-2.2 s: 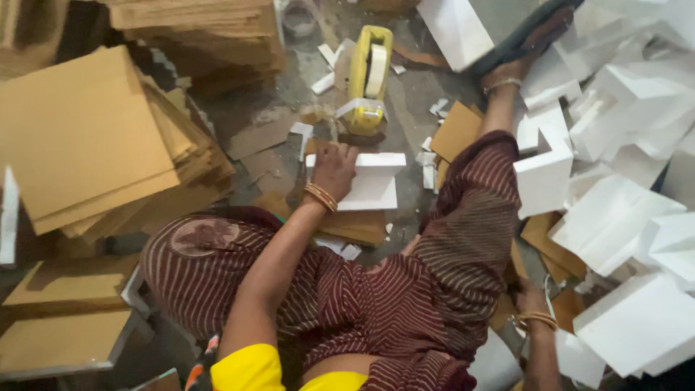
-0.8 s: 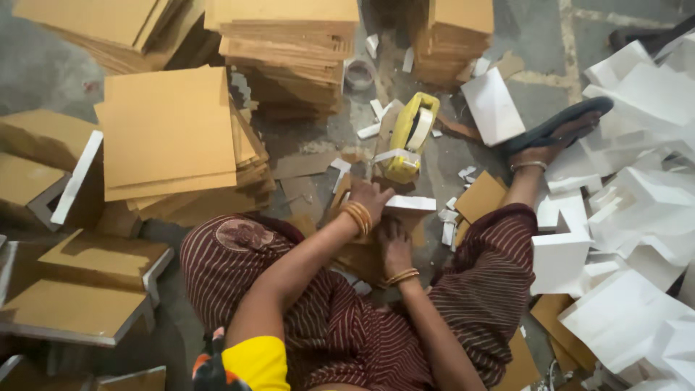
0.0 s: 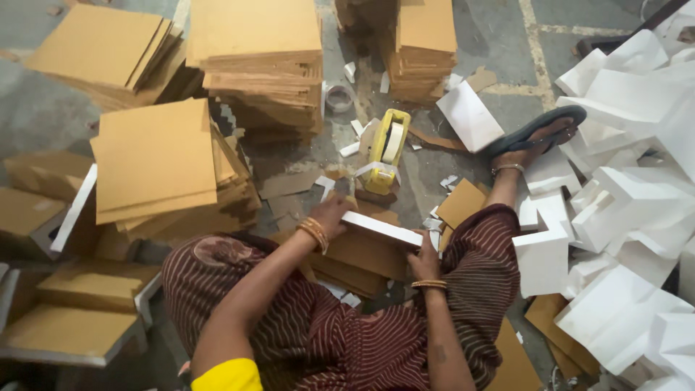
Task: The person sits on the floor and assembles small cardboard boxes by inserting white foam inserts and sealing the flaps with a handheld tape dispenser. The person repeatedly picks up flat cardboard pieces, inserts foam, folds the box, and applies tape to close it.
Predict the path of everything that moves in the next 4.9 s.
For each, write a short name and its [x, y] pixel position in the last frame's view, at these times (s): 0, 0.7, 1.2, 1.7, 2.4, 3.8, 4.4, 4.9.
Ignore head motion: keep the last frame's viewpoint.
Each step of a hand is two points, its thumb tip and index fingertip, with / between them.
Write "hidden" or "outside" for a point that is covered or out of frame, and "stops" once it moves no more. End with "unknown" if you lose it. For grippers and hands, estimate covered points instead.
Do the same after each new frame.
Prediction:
right hand: [407, 250]/[412, 231] [403, 245]/[417, 226] [401, 245]/[404, 237] [400, 243]/[409, 236] [397, 240]/[411, 228] stops

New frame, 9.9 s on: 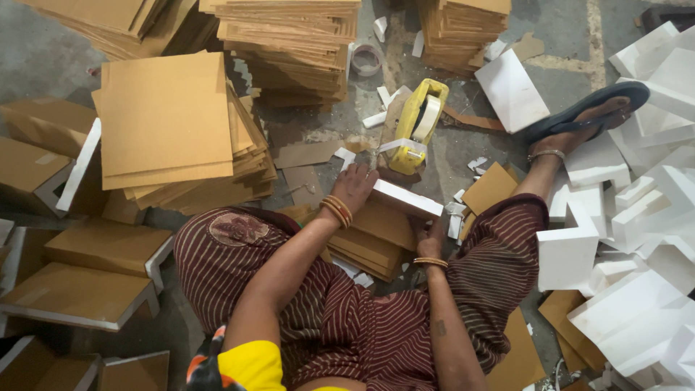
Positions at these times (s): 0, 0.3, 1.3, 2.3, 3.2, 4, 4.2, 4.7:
white L-shaped foam insert: [400, 194] [400, 195] [398, 194] [397, 197] [381, 198] stops
left hand: [365, 185]/[372, 175] [366, 184]/[372, 175] [362, 187]/[373, 174] [362, 187]/[369, 176] [371, 208]/[377, 186] [372, 203]/[376, 194] stops
right hand: [420, 225]/[429, 213] [418, 222]/[425, 214] [418, 223]/[428, 211] [418, 223]/[428, 214] [409, 229]/[420, 206] [418, 209]/[415, 210] [406, 225]/[403, 225] [415, 224]/[422, 221]

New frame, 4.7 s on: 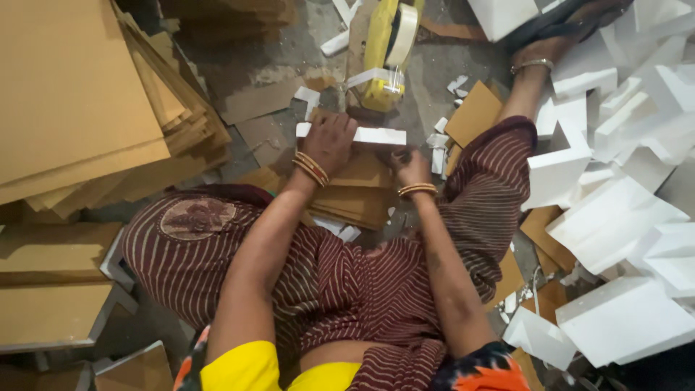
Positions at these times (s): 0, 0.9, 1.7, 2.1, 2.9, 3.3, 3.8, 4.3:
white L-shaped foam insert: [356, 135] [373, 149] [391, 150] [400, 147] [409, 142] [410, 139] [410, 140] [408, 152]
folded brown cardboard piece: [354, 165] [364, 176] [378, 178] [388, 176] [401, 171] [404, 170] [398, 168] [395, 180]
left hand: [350, 139]/[352, 131] [367, 141]/[369, 136] [347, 139]/[357, 125] [356, 149]/[364, 133] [355, 144]/[366, 126] [374, 151]/[366, 126] [363, 151]/[363, 126] [361, 146]/[360, 135]
right hand: [394, 156]/[402, 152] [404, 152]/[394, 145] [429, 170]/[423, 143] [412, 81]/[407, 81] [372, 162]/[368, 158] [371, 159]/[367, 157] [391, 109]/[389, 106] [385, 132]/[388, 130]

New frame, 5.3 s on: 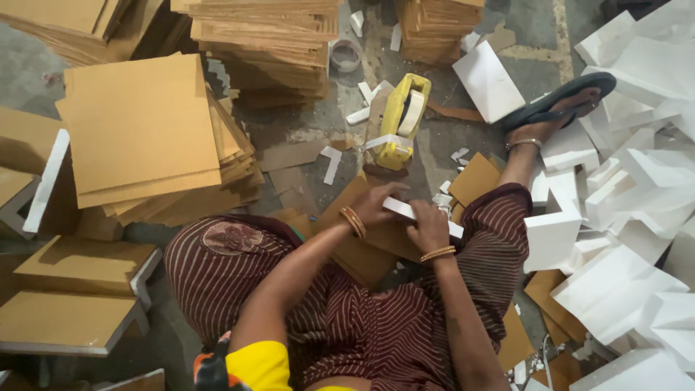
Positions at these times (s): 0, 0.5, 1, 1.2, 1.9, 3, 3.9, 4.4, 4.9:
white L-shaped foam insert: [417, 215] [416, 212] [435, 167] [440, 172] [384, 206] [396, 204] [366, 194] stops
folded brown cardboard piece: [400, 238] [399, 235] [428, 201] [430, 208] [382, 233] [384, 228] [367, 222] stops
left hand: [398, 217]/[404, 184] [376, 212]/[383, 182] [412, 202]/[402, 166] [406, 199]/[403, 178] [384, 212]/[387, 191] [364, 208]/[366, 178] [370, 207]/[372, 191] stops
right hand: [409, 226]/[412, 204] [411, 225]/[412, 203] [445, 209]/[458, 201] [434, 218]/[437, 212] [410, 247]/[426, 232] [412, 225]/[423, 202] [420, 154]/[415, 155] [394, 216]/[392, 214] [396, 217]/[400, 218]

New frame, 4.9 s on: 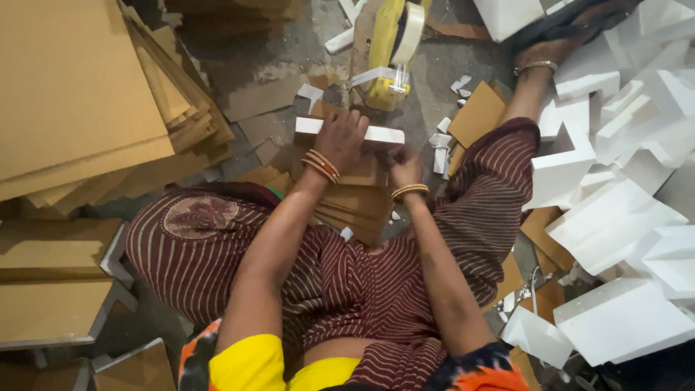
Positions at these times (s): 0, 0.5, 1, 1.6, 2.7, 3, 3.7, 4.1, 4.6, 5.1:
white L-shaped foam insert: [352, 131] [354, 134] [367, 144] [394, 142] [411, 141] [412, 142] [408, 148] [400, 151] [409, 146] [412, 155]
folded brown cardboard piece: [352, 165] [358, 166] [363, 177] [380, 171] [402, 171] [404, 172] [392, 176] [391, 180] [401, 177] [402, 183]
left hand: [362, 144]/[363, 130] [363, 137]/[365, 131] [376, 147]/[379, 140] [352, 132]/[358, 123] [367, 144]/[373, 123] [387, 145]/[373, 126] [359, 146]/[367, 117] [362, 146]/[367, 133] [372, 152]/[369, 131] [391, 163]/[400, 115]
right hand: [389, 155]/[393, 156] [393, 113]/[389, 110] [401, 146]/[394, 140] [425, 162]/[426, 139] [377, 157]/[374, 154] [376, 159]/[371, 157] [381, 122]/[378, 117] [395, 132]/[392, 131] [420, 161]/[428, 142] [426, 173]/[430, 149]

